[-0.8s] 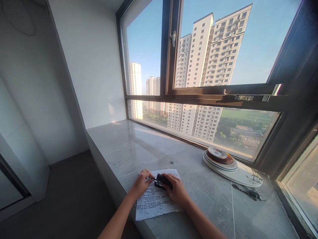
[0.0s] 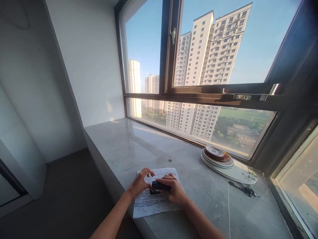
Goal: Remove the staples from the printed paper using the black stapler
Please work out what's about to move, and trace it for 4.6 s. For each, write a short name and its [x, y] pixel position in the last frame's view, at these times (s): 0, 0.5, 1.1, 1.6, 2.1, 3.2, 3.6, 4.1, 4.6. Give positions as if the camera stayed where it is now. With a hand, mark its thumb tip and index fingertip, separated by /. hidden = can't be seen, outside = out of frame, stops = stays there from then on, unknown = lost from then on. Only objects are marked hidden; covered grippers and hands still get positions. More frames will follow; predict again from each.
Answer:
black stapler: [160, 187] [178, 186] [153, 184] [153, 184] [153, 184] [193, 181] [181, 180] [170, 180] [168, 180]
left hand: [154, 186]/[155, 178] [141, 171]/[143, 173] [135, 172]/[138, 173] [127, 167]/[128, 167] [135, 169]/[137, 171] [145, 176]/[147, 171] stops
right hand: [159, 191]/[155, 183] [183, 190]/[180, 181] [169, 173]/[165, 161] [144, 174]/[140, 163] [159, 172]/[156, 163] [200, 179]/[197, 171] [190, 179]/[185, 170] [183, 178]/[179, 171] [183, 177]/[178, 171]

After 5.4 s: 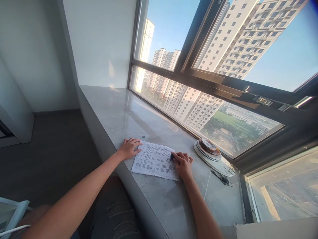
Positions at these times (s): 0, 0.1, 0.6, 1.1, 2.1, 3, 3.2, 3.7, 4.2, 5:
black stapler: [175, 157] [175, 158] [183, 155] [160, 155] [158, 155] [158, 152] [157, 153] [164, 152] [167, 154] [167, 154]
small strip of staples: hidden hidden hidden hidden hidden hidden hidden [149, 148] [157, 148] [168, 146]
left hand: [141, 149]/[143, 145] [141, 149]/[143, 145] [140, 149]/[143, 145] [139, 149]/[143, 145] [147, 143]/[149, 146] [148, 143]/[149, 144] [148, 144]/[148, 144] [152, 146]/[152, 147] [155, 152]/[154, 154] [151, 148]/[151, 152]
right hand: [175, 158]/[171, 152] [175, 158]/[170, 152] [186, 157]/[187, 152] [160, 155]/[159, 149] [165, 154]/[160, 152] [159, 160]/[151, 155] [159, 160]/[152, 155] [165, 154]/[166, 151] [156, 159]/[150, 158] [169, 147]/[167, 147]

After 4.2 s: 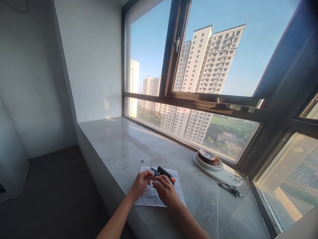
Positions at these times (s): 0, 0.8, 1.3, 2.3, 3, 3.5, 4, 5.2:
small strip of staples: [156, 171] [167, 167] [167, 162] stops
left hand: [155, 176]/[155, 179] [151, 172]/[152, 178] [151, 172]/[151, 178] [151, 172]/[151, 177] [145, 152]/[145, 153] [144, 161]/[144, 163] [144, 161]/[144, 157] [151, 171]/[154, 171]
right hand: [157, 184]/[151, 184] [168, 168]/[166, 168] [168, 162]/[166, 162] [165, 178]/[164, 173] [165, 177]/[165, 177] [164, 177]/[165, 177] [164, 178]/[165, 176] [163, 179]/[163, 177]

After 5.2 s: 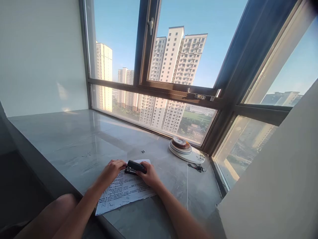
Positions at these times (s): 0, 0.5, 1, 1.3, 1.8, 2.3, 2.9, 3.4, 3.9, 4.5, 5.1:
black stapler: [135, 168] [133, 170] [133, 170] [133, 170] [131, 173] [104, 173] [104, 173] [104, 173] [104, 173] [104, 173] [113, 175]
left hand: [124, 166]/[128, 165] [124, 166]/[128, 165] [123, 168]/[127, 167] [121, 167]/[123, 162] [123, 173]/[124, 161] [103, 175]/[110, 173] [103, 177]/[109, 177] [104, 181]/[110, 181] [97, 178]/[103, 178] [98, 180]/[108, 176] [110, 182]/[111, 173]
right hand: [137, 173]/[137, 170] [137, 173]/[137, 170] [137, 173]/[138, 171] [137, 173]/[137, 170] [135, 175]/[138, 174] [146, 158]/[146, 158] [158, 166]/[156, 164] [151, 156]/[147, 152] [119, 161]/[114, 156] [127, 162]/[123, 159] [133, 170]/[133, 162]

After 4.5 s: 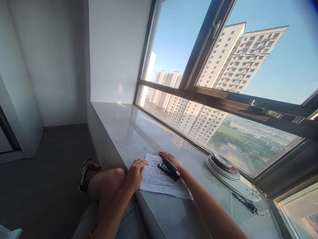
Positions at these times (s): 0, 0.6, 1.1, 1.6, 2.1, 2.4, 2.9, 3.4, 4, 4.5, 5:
black stapler: [169, 169] [172, 168] [195, 173] [194, 174] [186, 171] [185, 172] [184, 171] [183, 172] [182, 172] [194, 166] [169, 173]
left hand: [143, 164]/[150, 165] [149, 170]/[151, 163] [147, 169]/[150, 160] [145, 165]/[148, 157] [145, 165]/[147, 157] [145, 165]/[147, 157] [145, 165]/[148, 158] [146, 165]/[148, 158] [145, 165]/[148, 158] [146, 168]/[150, 166] [146, 168]/[151, 167]
right hand: [163, 159]/[158, 154] [171, 169]/[171, 161] [195, 174]/[192, 165] [189, 174]/[187, 165] [184, 171]/[180, 164] [185, 171]/[180, 164] [184, 171]/[180, 164] [184, 171]/[179, 164] [184, 175]/[177, 167] [192, 166]/[194, 158] [174, 168]/[168, 162]

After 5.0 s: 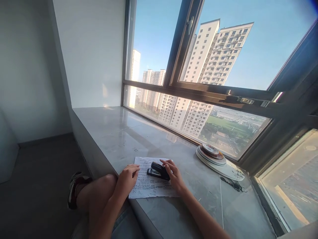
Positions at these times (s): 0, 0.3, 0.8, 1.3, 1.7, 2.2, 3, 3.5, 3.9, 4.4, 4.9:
black stapler: [158, 171] [158, 171] [159, 171] [150, 177] [160, 168] [152, 171] [152, 171] [152, 171] [152, 171] [155, 170] [157, 169]
small strip of staples: hidden hidden hidden hidden [130, 162] hidden hidden hidden hidden [160, 152] [160, 152]
small strip of staples: hidden hidden hidden hidden hidden hidden hidden hidden hidden [137, 164] [139, 170]
left hand: [138, 170]/[142, 169] [142, 162]/[145, 156] [138, 162]/[142, 160] [138, 163]/[142, 160] [133, 161]/[132, 158] [156, 176]/[157, 174] [137, 165]/[138, 165] [131, 163]/[132, 164] [130, 164]/[129, 160] [138, 166]/[138, 163] [139, 174]/[142, 171]
right hand: [164, 166]/[159, 160] [169, 167]/[163, 167] [162, 172]/[160, 167] [159, 184]/[149, 182] [161, 172]/[162, 167] [154, 182]/[150, 178] [161, 154]/[160, 150] [138, 151]/[132, 149] [132, 151]/[132, 151] [139, 165]/[139, 162] [157, 171]/[158, 165]

